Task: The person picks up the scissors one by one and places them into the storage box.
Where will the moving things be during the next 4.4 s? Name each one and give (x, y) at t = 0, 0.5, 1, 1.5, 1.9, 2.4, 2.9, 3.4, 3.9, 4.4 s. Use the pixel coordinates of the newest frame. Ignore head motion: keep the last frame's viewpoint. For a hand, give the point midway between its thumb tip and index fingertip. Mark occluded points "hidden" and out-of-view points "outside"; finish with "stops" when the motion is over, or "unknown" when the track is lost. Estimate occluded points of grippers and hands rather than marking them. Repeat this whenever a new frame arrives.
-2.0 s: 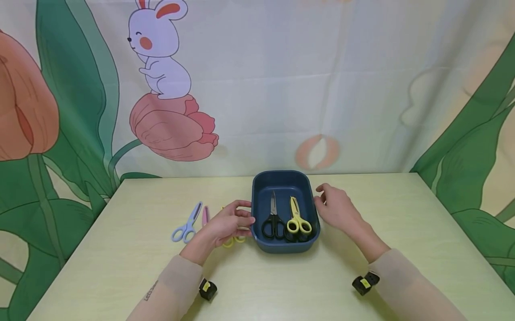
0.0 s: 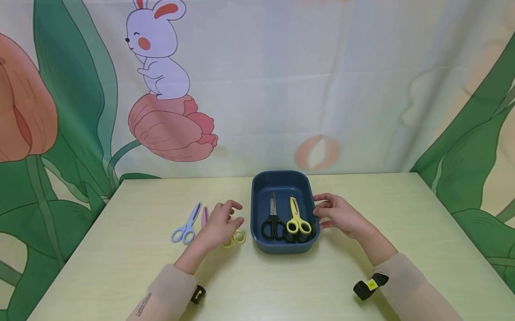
yellow scissors: (232, 234) (231, 229) (231, 228) (231, 225) (232, 225) (231, 225) (231, 222) (229, 213) (231, 202) (242, 198)
left hand: (240, 208) (236, 227) (231, 224) (234, 228) (235, 230) (234, 229) (235, 226) (235, 218) (237, 209) (246, 206)

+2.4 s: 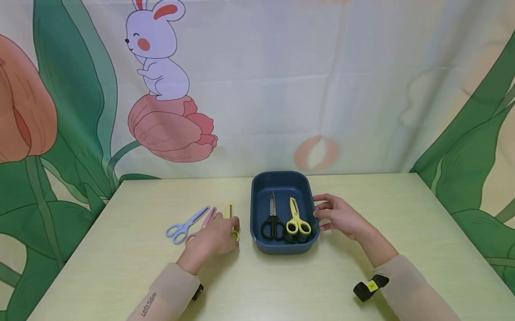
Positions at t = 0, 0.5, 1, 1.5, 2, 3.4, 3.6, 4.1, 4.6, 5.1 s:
yellow scissors: (231, 226) (231, 222) (229, 214) (230, 203) (241, 199) (273, 207) (274, 210) (274, 215) (275, 215) (274, 221)
left hand: (233, 229) (235, 226) (235, 218) (236, 209) (246, 206) (274, 217) (275, 220) (274, 224) (274, 219) (267, 210)

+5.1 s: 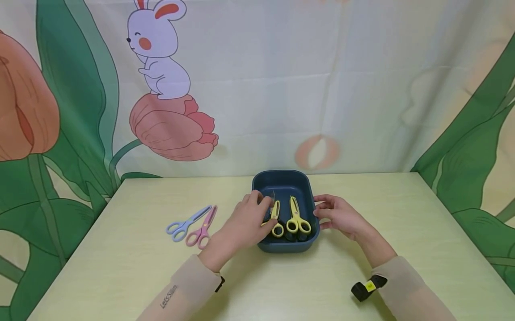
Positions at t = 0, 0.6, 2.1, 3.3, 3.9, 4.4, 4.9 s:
pink scissors: (204, 229) hidden (214, 223) (214, 216) (218, 204) (232, 197) (251, 196)
left hand: (267, 209) (237, 207) (221, 226) (223, 221) (227, 210) (237, 206) (253, 207)

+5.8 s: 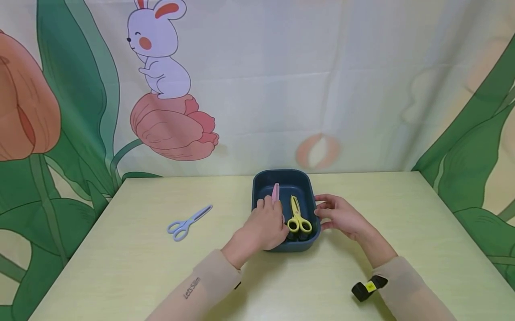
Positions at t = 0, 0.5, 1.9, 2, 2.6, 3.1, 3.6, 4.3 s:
pink scissors: (274, 202) (273, 209) (272, 219) stops
light blue scissors: (188, 223) (188, 223) (188, 223) (188, 223) (188, 223) (188, 223) (194, 219) (197, 217)
left hand: (273, 210) (273, 213) (267, 204) (263, 201) (236, 198) (212, 203) (199, 212) (204, 214)

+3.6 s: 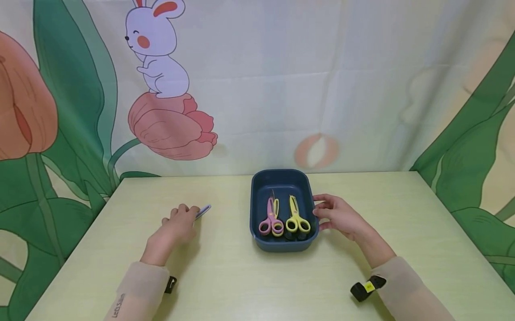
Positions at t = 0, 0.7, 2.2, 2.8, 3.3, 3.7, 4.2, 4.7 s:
light blue scissors: (192, 218) (196, 217) (199, 217) (207, 209) (222, 201) (235, 196) (250, 197) (265, 198)
left hand: (197, 212) (202, 214) (203, 223) (214, 214) (228, 207) (240, 204) (254, 206) (265, 209)

